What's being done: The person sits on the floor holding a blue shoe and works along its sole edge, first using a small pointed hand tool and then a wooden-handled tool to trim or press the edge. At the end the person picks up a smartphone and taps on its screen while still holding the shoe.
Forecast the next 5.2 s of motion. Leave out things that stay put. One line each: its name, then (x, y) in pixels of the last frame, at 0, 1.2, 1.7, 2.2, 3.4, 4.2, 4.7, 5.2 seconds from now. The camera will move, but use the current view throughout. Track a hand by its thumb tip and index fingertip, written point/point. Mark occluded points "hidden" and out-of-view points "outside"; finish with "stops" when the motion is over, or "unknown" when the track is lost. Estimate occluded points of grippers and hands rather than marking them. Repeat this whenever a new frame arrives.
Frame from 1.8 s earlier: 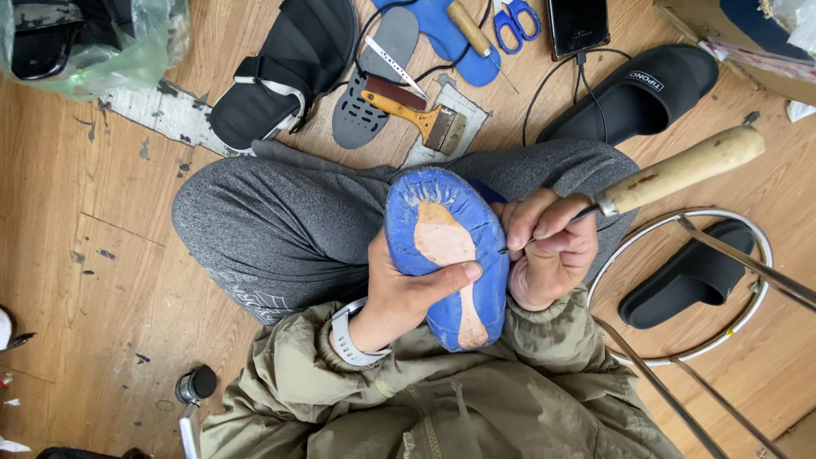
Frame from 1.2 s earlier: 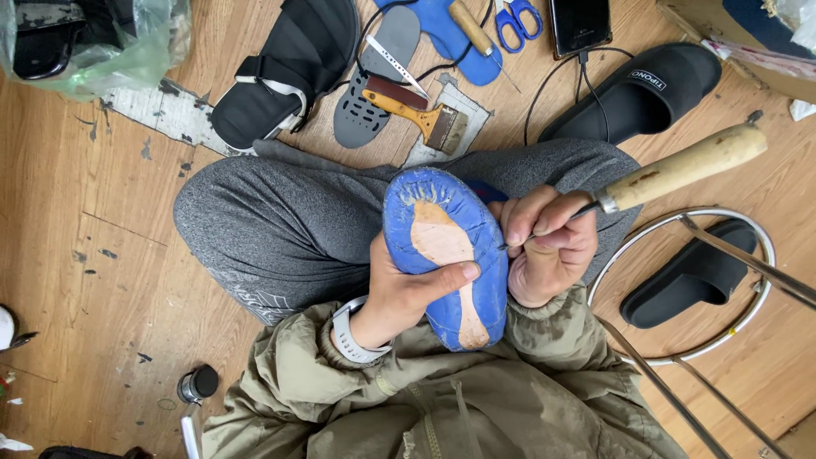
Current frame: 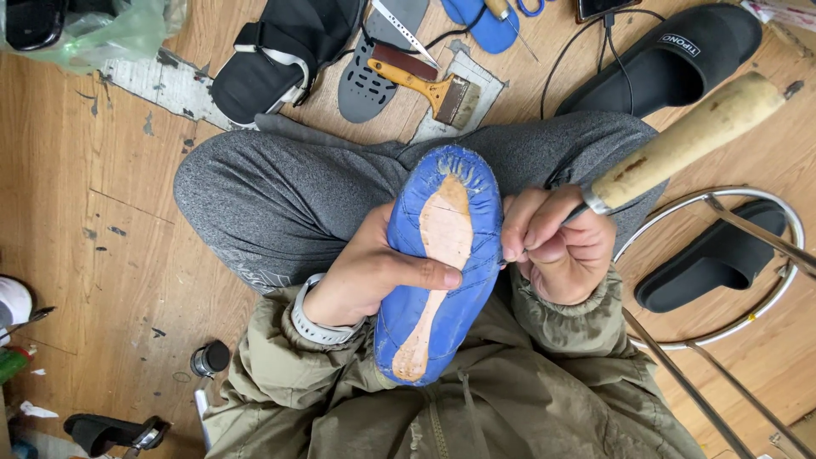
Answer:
blue shoe with stripped tan sole: (440, 261) (440, 251) (437, 250) (441, 251) (433, 237) (423, 218) (420, 213) (427, 210)
long wooden-handled pointed tool: (650, 166) (643, 176) (641, 173) (651, 189) (700, 176) (565, 209) (529, 232) (498, 223)
left hand: (466, 290)/(458, 230) (468, 282)/(454, 217) (464, 279)/(451, 216) (470, 277)/(454, 212) (464, 262)/(436, 204) (455, 229)/(414, 208) (449, 222)/(414, 209) (456, 223)/(421, 210)
right hand: (551, 248)/(534, 249) (557, 248)/(535, 252) (551, 241)/(534, 243) (552, 244)/(534, 245) (608, 199)/(587, 201) (479, 203)/(483, 192) (469, 198)/(473, 196) (477, 202)/(486, 201)

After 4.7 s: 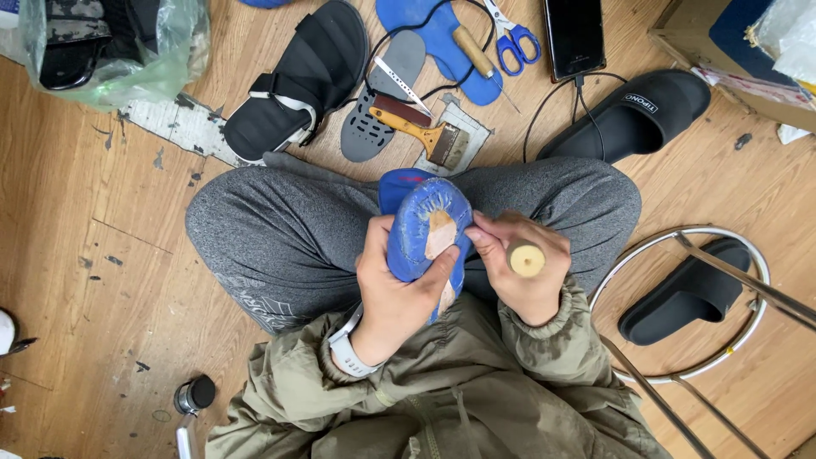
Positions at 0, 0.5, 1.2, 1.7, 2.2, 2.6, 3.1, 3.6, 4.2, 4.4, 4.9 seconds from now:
blue shoe with stripped tan sole: (427, 237) (433, 235) (437, 227) (436, 199) (439, 209) (367, 118) (348, 101) stops
long wooden-handled pointed tool: (523, 255) (495, 247) (523, 216) (480, 222) (535, 129) (588, 41) (600, 34) (598, 24) (612, 11) (593, 17) (605, 19)
left hand: (452, 246)/(422, 233) (458, 247)/(428, 234) (464, 240)/(434, 227) (454, 225)/(434, 211) (461, 218)/(432, 186) (390, 124)/(358, 72) (366, 102)/(336, 60) (368, 99)/(332, 58) stops
right hand: (470, 224)/(473, 223) (476, 228)/(484, 227) (470, 225)/(482, 218) (477, 213)/(480, 210) (529, 145)/(527, 160) (587, 54)/(598, 53) (596, 46)/(606, 47) (602, 38)/(604, 25) (601, 37)/(584, 16) (590, 37)/(572, 22) (605, 39)/(592, 24)

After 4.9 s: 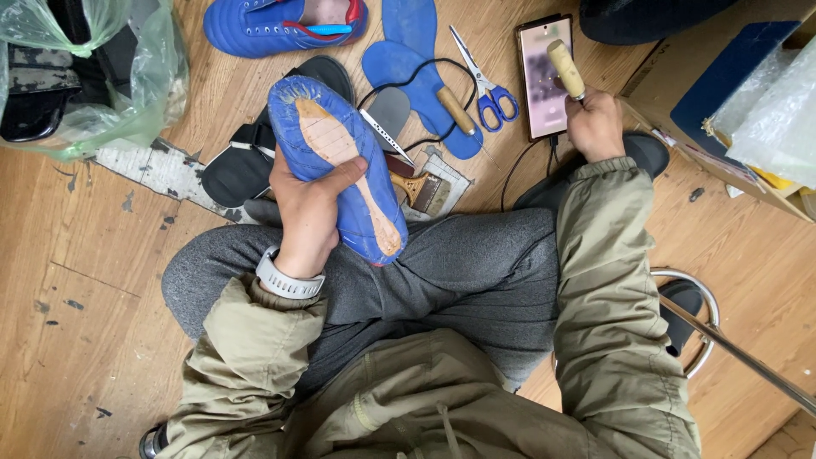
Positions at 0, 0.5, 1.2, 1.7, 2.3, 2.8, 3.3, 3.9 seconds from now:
long wooden-handled pointed tool: (573, 82) (578, 90) (578, 93) (590, 89) (587, 74) (595, 67) (588, 53) (583, 55)
left hand: (358, 167)/(323, 129) (374, 159)/(325, 131) (360, 167)/(324, 131) stops
right hand: (573, 100)/(561, 84) (575, 107)/(567, 110) (579, 110)/(569, 94) (582, 112)/(570, 96) (589, 93)/(586, 77) (593, 84)/(590, 75) (590, 69)/(585, 60) (588, 77)/(582, 58)

